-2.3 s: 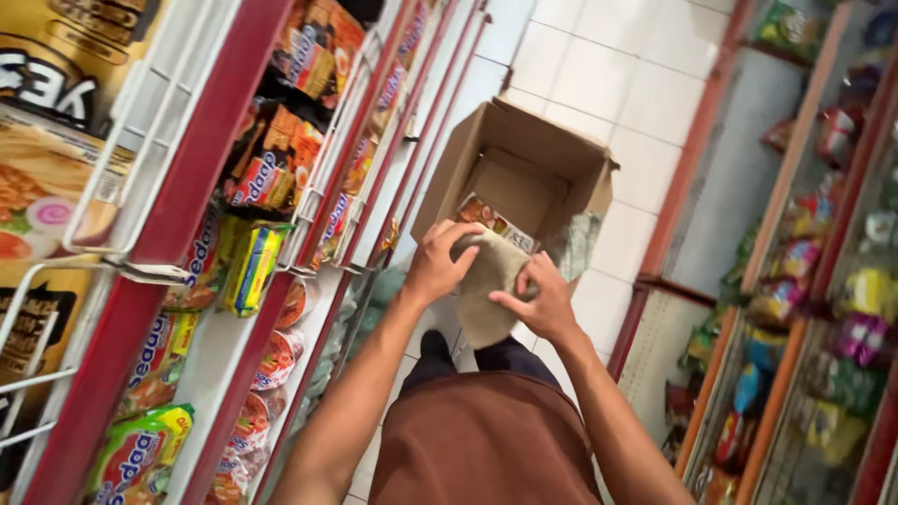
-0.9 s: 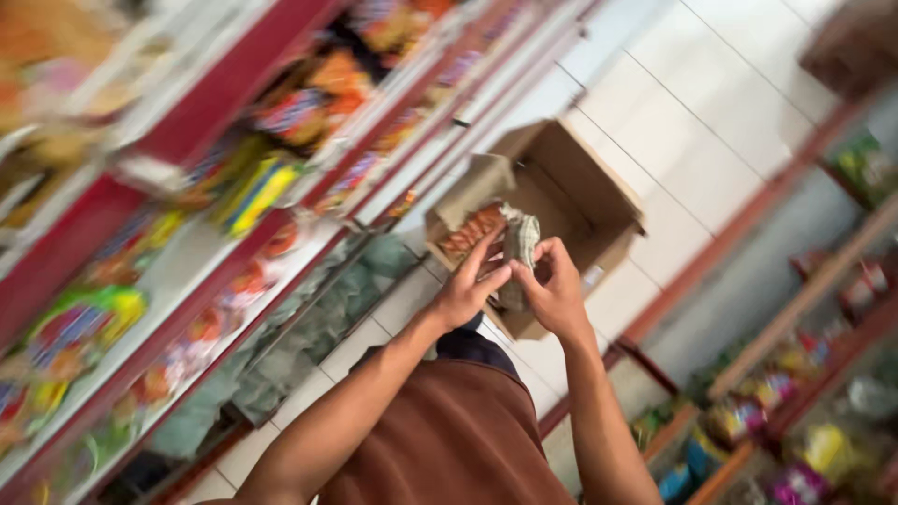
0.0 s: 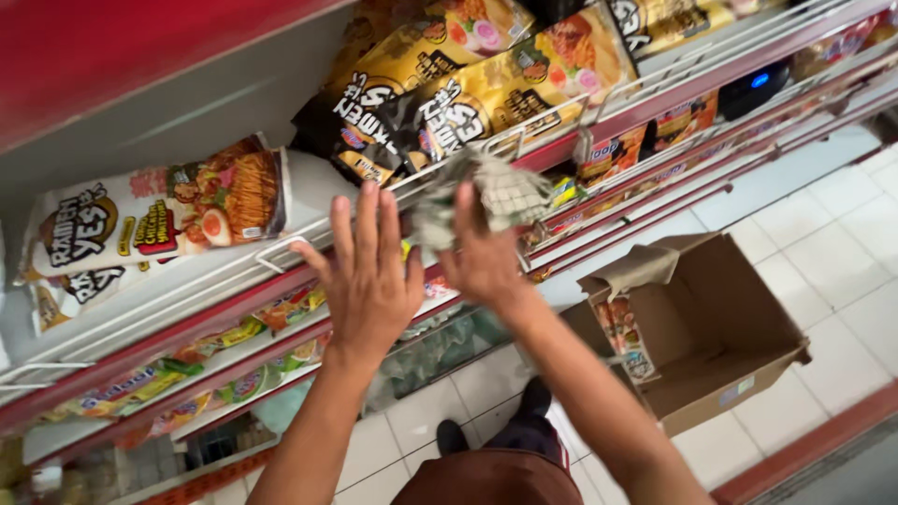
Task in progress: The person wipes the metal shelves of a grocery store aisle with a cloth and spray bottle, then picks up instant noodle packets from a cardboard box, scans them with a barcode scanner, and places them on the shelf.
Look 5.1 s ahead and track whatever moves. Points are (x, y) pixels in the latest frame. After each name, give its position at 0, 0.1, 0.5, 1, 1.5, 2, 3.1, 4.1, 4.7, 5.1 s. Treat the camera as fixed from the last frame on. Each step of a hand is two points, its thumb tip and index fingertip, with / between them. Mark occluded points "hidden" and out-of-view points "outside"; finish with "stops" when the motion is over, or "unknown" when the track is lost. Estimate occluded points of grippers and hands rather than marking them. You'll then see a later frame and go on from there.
green checkered cloth: (480, 196) (534, 161) (498, 166) (501, 159) (417, 183) (163, 308) outside outside outside outside
left hand: (421, 245)/(382, 191) (421, 245)/(382, 192) (426, 247)/(389, 196) (416, 242)/(401, 197) (371, 260)/(373, 244) (166, 364)/(155, 358) outside outside outside outside
right hand: (437, 234)/(468, 171) (472, 193)/(526, 129) (459, 214)/(469, 161) (449, 212)/(471, 164) (389, 245)/(373, 202) (249, 332)/(171, 336) outside outside outside outside

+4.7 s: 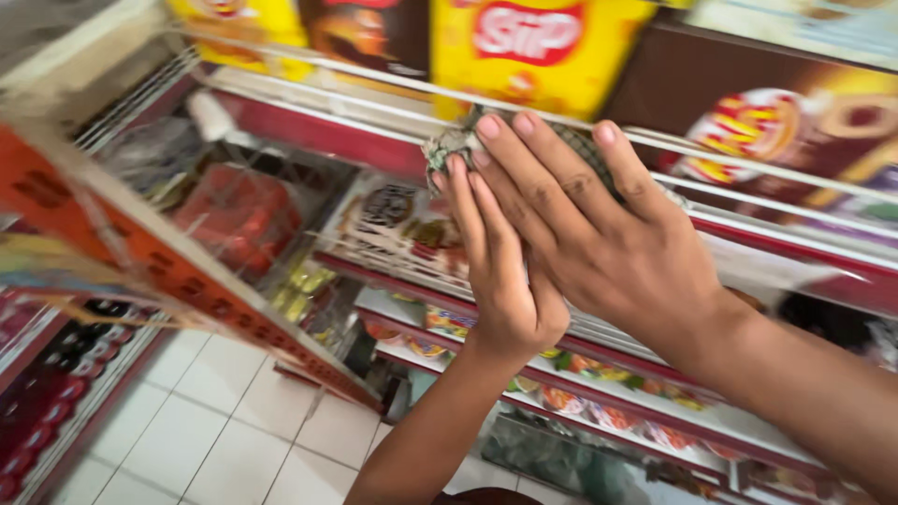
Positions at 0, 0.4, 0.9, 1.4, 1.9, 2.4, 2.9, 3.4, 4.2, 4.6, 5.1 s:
green checkered cloth: (540, 154) (736, 220) outside outside outside (783, 465) (768, 442) (722, 416) (531, 332) (435, 294) (426, 293)
left hand: (540, 246)/(476, 177) (740, 325)/(699, 243) outside outside outside (719, 480)/(755, 445) (698, 468)/(737, 431) (695, 456)/(727, 418) (527, 378)/(521, 339) (442, 334)/(428, 300) (433, 327)/(417, 301)
right hand: (541, 216)/(488, 144) (744, 291)/(721, 219) outside outside outside (803, 496)/(844, 497) (776, 467)/(802, 463) (730, 446)/(744, 431) (525, 376)/(529, 343) (446, 335)/(435, 303) (434, 334)/(423, 304)

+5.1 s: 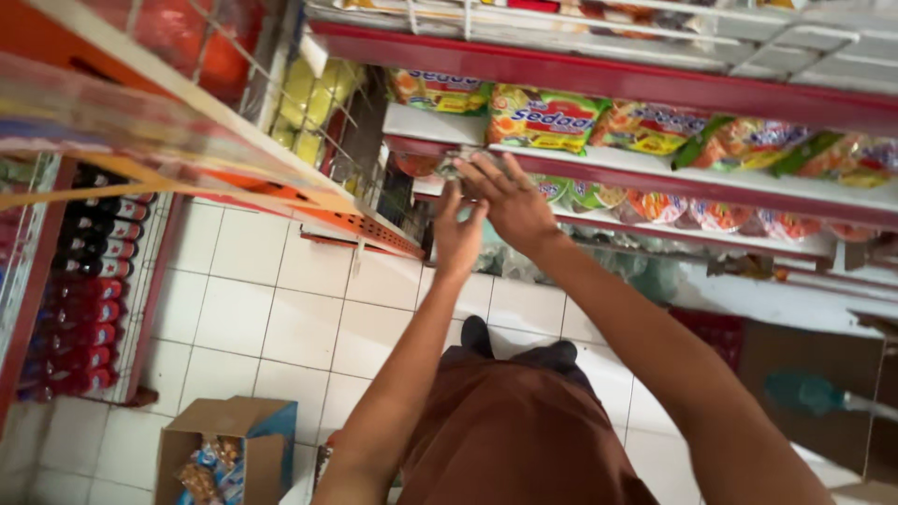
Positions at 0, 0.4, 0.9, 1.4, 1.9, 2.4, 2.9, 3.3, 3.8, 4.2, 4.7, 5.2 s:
green checkered cloth: (466, 166) (629, 187) (794, 314) outside outside outside (883, 419) stops
white ramen noodle packets: (867, 354) (867, 354) (867, 354) (867, 354) (867, 354) (867, 354) (867, 354) (865, 336) (862, 332) (848, 331) outside outside
left hand: (485, 203)/(457, 179) (613, 236)/(607, 205) (780, 331)/(786, 314) (892, 372)/(895, 357) outside (856, 353)/(850, 350) (832, 332)/(815, 320) (847, 328)/(832, 317) (831, 325)/(814, 313) (832, 327)/(813, 314) (860, 335)/(848, 326) outside
right hand: (491, 210)/(468, 180) (652, 223)/(652, 192) (814, 346)/(852, 322) outside outside outside (721, 336)/(723, 335) (720, 333)/(725, 326) (737, 328)/(745, 330) (737, 330)/(739, 329) (867, 348)/(862, 354) outside

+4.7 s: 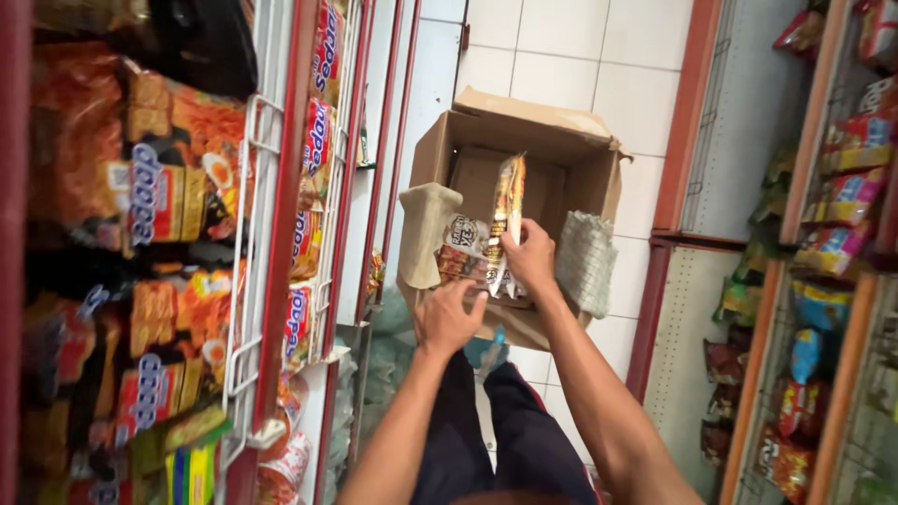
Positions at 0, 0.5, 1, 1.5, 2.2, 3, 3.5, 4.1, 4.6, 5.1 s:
green checkered cloth: (586, 261) (586, 261) (589, 251) (556, 333) (585, 343) (613, 345) (560, 400) (540, 419) (557, 449) (564, 391)
white ramen noodle packets: (507, 224) (515, 332) (542, 380) (569, 430) (559, 475) (578, 479) (548, 414) (512, 415) (529, 499) (525, 401)
left hand: (480, 293)/(472, 283) (502, 292)/(507, 273) (518, 324)/(510, 289) (517, 340)/(523, 303) (515, 354)/(508, 306) (506, 340)/(543, 330) (495, 319)/(522, 302) (469, 310)/(508, 300) (485, 329)/(517, 345) (499, 306)/(528, 302)
right hand: (505, 232)/(513, 224) (548, 305)/(526, 305) (588, 283)/(590, 267) (528, 389)/(542, 336) (573, 379)/(584, 329) (592, 368)/(592, 328) (536, 431)/(519, 383) (545, 442)/(518, 403) (596, 404)/(584, 370) (598, 362)/(579, 336)

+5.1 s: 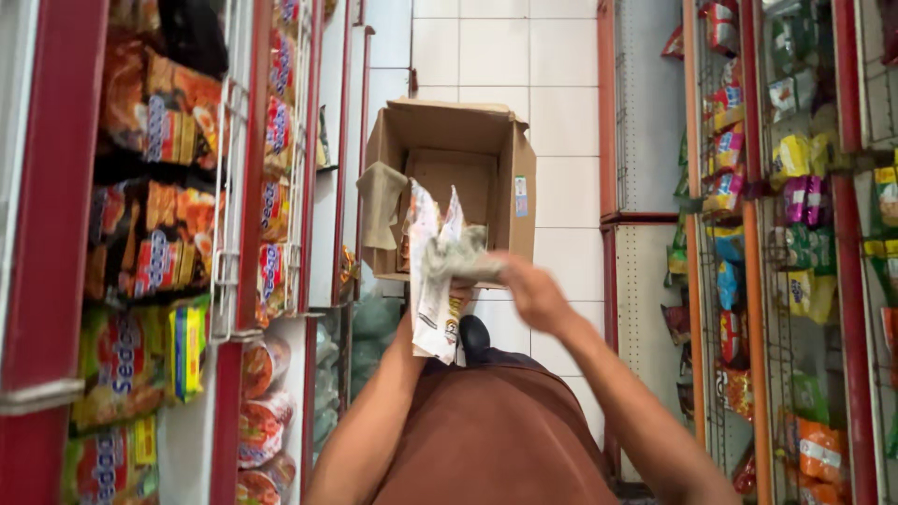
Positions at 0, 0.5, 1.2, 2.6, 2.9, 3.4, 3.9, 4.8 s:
green checkered cloth: (460, 258) (481, 219) stops
white ramen noodle packets: (436, 276) (445, 271) (395, 286) (371, 262) (398, 270) (392, 289) (413, 304) (406, 326)
black barcode scanner: (192, 34) (192, 34) (192, 34) (386, 179) (431, 210) (406, 252) (438, 243) (440, 306)
left hand: (432, 261)/(454, 255) (441, 252)/(465, 251) (375, 240)/(415, 232) (343, 239)/(388, 234) (370, 240)/(412, 237) (381, 265)/(411, 255) (399, 284)/(421, 272) (405, 300)/(394, 303)
right hand: (500, 270)/(485, 253) (491, 271)/(495, 243) (432, 242)/(428, 224) (421, 193)/(409, 169) (443, 216)/(440, 193) (425, 274)/(437, 239) (433, 264)/(433, 242) (460, 324)/(466, 305)

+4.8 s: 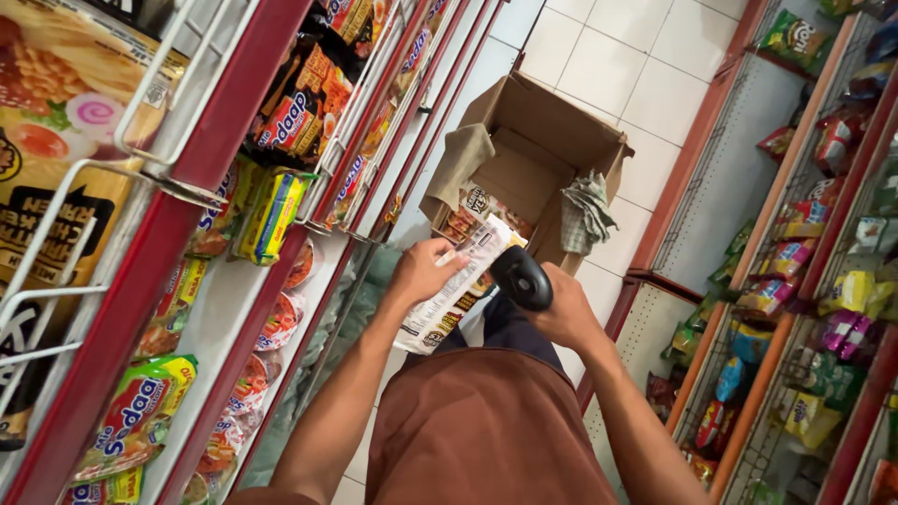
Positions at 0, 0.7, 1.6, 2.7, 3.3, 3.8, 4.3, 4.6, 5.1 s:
white ramen noodle packets: (457, 285) (456, 289) (462, 289) (453, 295) (456, 296) (408, 301) (348, 294) (347, 298) (363, 293)
black barcode scanner: (522, 279) (528, 281) (527, 270) (520, 274) (504, 233) (464, 206) (368, 183) (307, 181) (306, 174)
left hand: (467, 261)/(453, 259) (470, 268)/(448, 263) (475, 269)/(466, 255) (471, 268)/(464, 236) (470, 282)/(477, 256) (410, 300)/(389, 253) (346, 269)/(242, 225) (350, 271)/(247, 228) (364, 273)/(278, 219)
right hand: (517, 302)/(528, 287) (522, 305)/(532, 288) (520, 294)/(525, 264) (522, 299)/(518, 263) (497, 256)/(504, 228) (458, 246)/(464, 234) (383, 220)/(385, 176) (320, 216)/(320, 179) (320, 203)/(310, 138)

